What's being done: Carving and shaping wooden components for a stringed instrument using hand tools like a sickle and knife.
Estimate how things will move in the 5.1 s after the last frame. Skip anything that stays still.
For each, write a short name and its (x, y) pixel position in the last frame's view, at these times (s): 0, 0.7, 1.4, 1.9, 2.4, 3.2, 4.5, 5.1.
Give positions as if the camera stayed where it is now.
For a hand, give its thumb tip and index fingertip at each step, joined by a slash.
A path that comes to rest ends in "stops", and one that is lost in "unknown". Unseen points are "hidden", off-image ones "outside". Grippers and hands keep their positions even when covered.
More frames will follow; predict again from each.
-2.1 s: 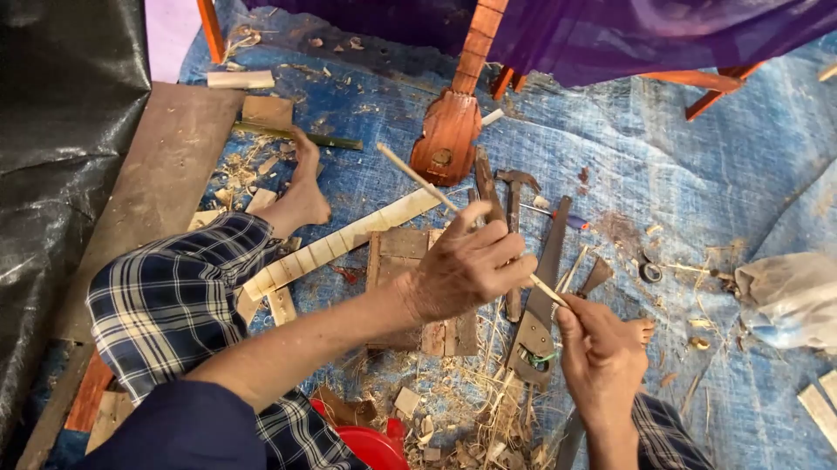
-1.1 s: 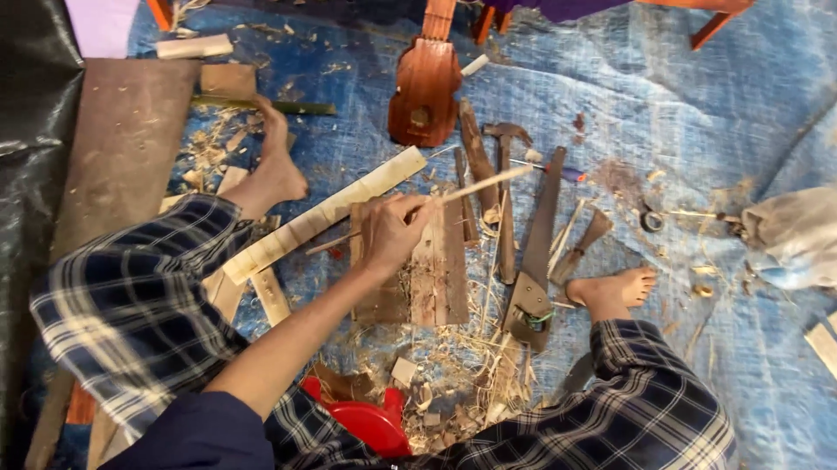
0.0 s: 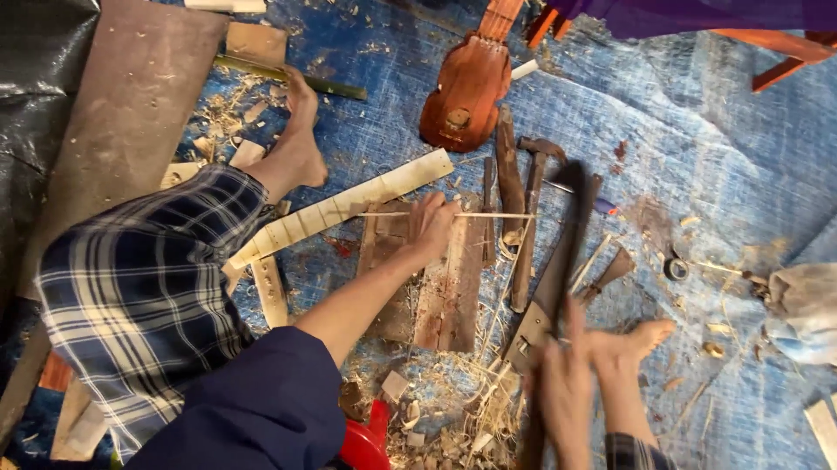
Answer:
thin bamboo stick: (451, 215) (452, 224) (452, 225) (448, 227) (450, 218) (465, 210) (430, 228) (433, 222)
long-handled sickle: (557, 313) (481, 296) (479, 287) (483, 290) (494, 287) (496, 279) (490, 292) (496, 283)
left hand: (453, 214)/(455, 219) (456, 219)/(466, 216) (450, 223)/(463, 218) (436, 224)/(457, 219) (435, 217)/(419, 217) (431, 211)/(417, 217) (418, 222)/(414, 232) (424, 217)/(417, 227)
right hand: (661, 319)/(644, 320) (673, 328)/(651, 344) (480, 309)/(491, 284) (480, 314)/(487, 286) (487, 308)/(496, 281) (488, 307)/(497, 278) (480, 309)/(487, 282) (483, 305)/(492, 274)

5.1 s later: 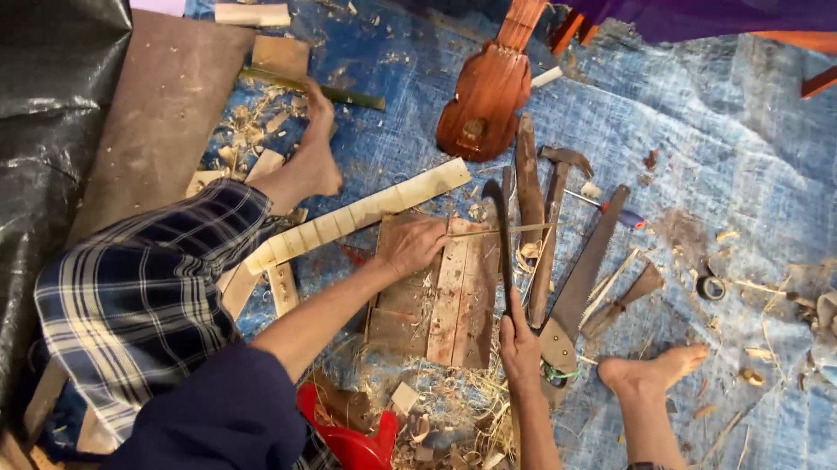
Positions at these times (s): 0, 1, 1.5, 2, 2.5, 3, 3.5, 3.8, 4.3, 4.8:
thin bamboo stick: (454, 235) (437, 236) (442, 234) (435, 250) (430, 284) (420, 290) (423, 303) (437, 326) (425, 344) (416, 352)
long-handled sickle: (509, 311) (523, 334) (513, 343) stops
left hand: (445, 230)/(438, 239) (445, 227)/(429, 237) (408, 231)/(395, 230) (413, 237)/(401, 253) (415, 281)/(379, 287) (403, 286)/(359, 290) (410, 287)/(369, 299) (405, 301)/(378, 309) (391, 314)/(357, 322) (379, 318)/(349, 327)
right hand: (504, 321)/(514, 289) (516, 334)/(536, 308) (570, 315)/(613, 313) (552, 279)/(561, 308) (545, 332)/(543, 341) (527, 351)/(552, 382) (501, 346)/(484, 326) (482, 355)/(481, 373) (463, 376)/(485, 404) (451, 388)/(474, 416)

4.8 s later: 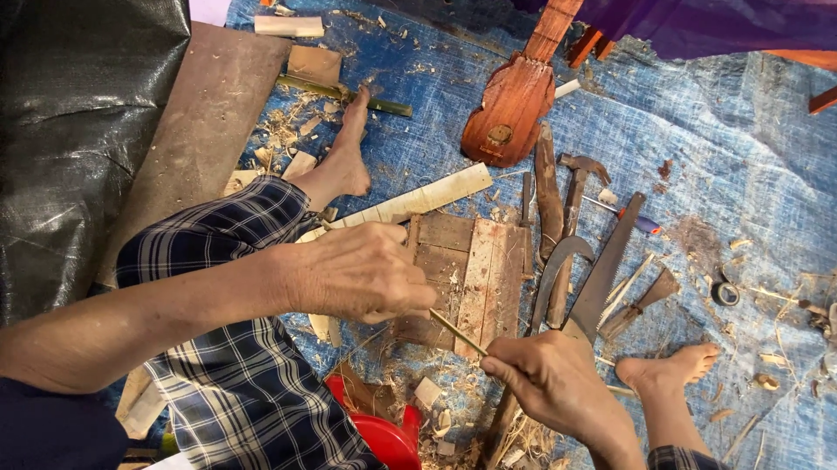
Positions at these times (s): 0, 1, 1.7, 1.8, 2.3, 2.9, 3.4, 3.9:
thin bamboo stick: (447, 325) (500, 293) (427, 297) (432, 280) (453, 277) (445, 276) (440, 259) (407, 215)
left hand: (413, 292)/(388, 298) (472, 311)/(483, 318) (412, 283)/(429, 289) (410, 274)/(427, 276) (439, 298)/(453, 291) (432, 295)/(447, 287) (431, 274)/(437, 275) (406, 235)/(410, 232)
right hand: (479, 360)/(500, 388) (569, 261)/(528, 248) (478, 321)/(473, 323) (509, 287)/(504, 280) (740, 352)/(692, 360) (735, 334)/(704, 357) (604, 375)/(612, 367) (718, 346)/(709, 363)

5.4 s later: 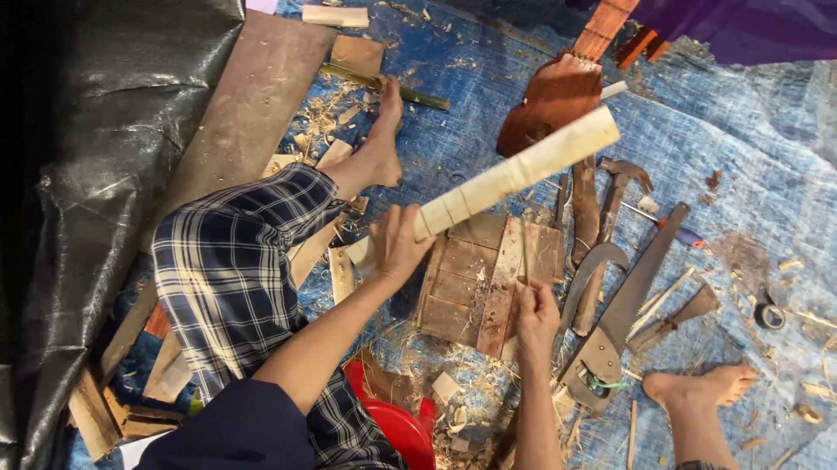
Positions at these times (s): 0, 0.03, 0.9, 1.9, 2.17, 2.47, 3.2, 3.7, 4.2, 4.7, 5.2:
thin bamboo stick: (526, 255) (522, 255) (512, 260) (518, 269) (518, 269) (519, 269) (519, 271) (518, 272) (519, 272) (533, 269) (531, 260)
pale fretboard slat with cross lines: (484, 191) (487, 194) (525, 232) (534, 249) (534, 249) (535, 247) (535, 251) (536, 252) (534, 250) (409, 200) (406, 207)
left hand: (433, 239)/(419, 210) (435, 241)/(422, 212) (466, 271)/(458, 234) (475, 283)/(468, 246) (475, 284)/(467, 247) (475, 284)/(467, 247) (475, 285)/(469, 249) (476, 286)/(469, 252) (475, 285)/(466, 252) (410, 239)/(385, 233) (535, 270)/(532, 261)
right hand: (523, 288)/(520, 278) (523, 288)/(519, 279) (520, 288)/(517, 265) (522, 280)/(516, 297) (524, 279)/(516, 296) (524, 280)/(516, 294) (524, 279)/(519, 291) (525, 278)/(519, 293) (523, 279)/(517, 292) (534, 275)/(525, 285) (535, 265)/(528, 275)

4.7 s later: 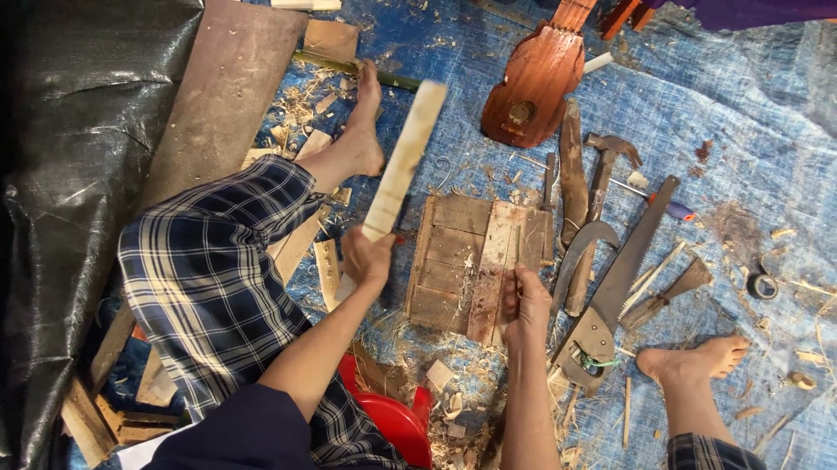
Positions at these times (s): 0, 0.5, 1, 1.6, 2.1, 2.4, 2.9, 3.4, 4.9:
thin bamboo stick: (518, 258) (514, 251) (513, 252) (496, 228) (502, 221) (508, 222) (505, 221) (508, 222) (511, 218)
long-handled sickle: (549, 317) (549, 317) (549, 317) (549, 317) (551, 327) (565, 314) (536, 307) (536, 307) (543, 304)
left hand: (395, 233)/(369, 228) (518, 260)/(516, 251) (512, 257)/(514, 254) (496, 229)/(505, 229) (526, 213)/(523, 221) (528, 215)/(528, 223) (525, 217)/(530, 222) (522, 223)/(529, 221) (499, 212)/(505, 218)
right hand: (520, 265)/(511, 275) (519, 255)/(512, 265) (519, 259)/(513, 274) (581, 318)/(590, 320) (774, 341)/(736, 371) (764, 342)/(727, 370) (752, 331)/(721, 365) (759, 331)/(722, 365) (535, 327)/(548, 317)

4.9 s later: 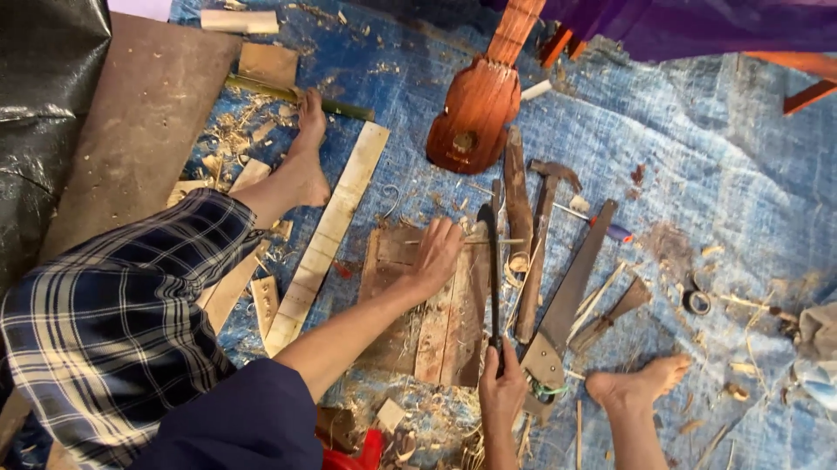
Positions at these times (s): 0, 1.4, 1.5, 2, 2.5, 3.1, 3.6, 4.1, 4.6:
thin bamboo stick: (464, 242) (465, 246) (465, 245) (469, 247) (459, 249) (459, 249) (468, 246) (471, 243) (454, 225)
long-handled sickle: (497, 339) (498, 336) (498, 334) (502, 334) (513, 325) (508, 322) (504, 335) (503, 327) (516, 351)
left hand: (452, 235)/(458, 242) (445, 238)/(453, 247) (445, 240)/(454, 245) (447, 241)/(457, 246) (451, 244)/(460, 248) (445, 244)/(463, 243) (448, 238)/(457, 243) (466, 246)/(470, 246) (428, 230)/(435, 228)
right hand: (492, 352)/(505, 340) (498, 342)/(506, 327) (498, 344)/(507, 327) (501, 341)/(511, 323) (509, 336)/(520, 315) (503, 336)/(518, 316) (503, 343)/(514, 324) (503, 336)/(513, 316) (514, 343)/(528, 340)

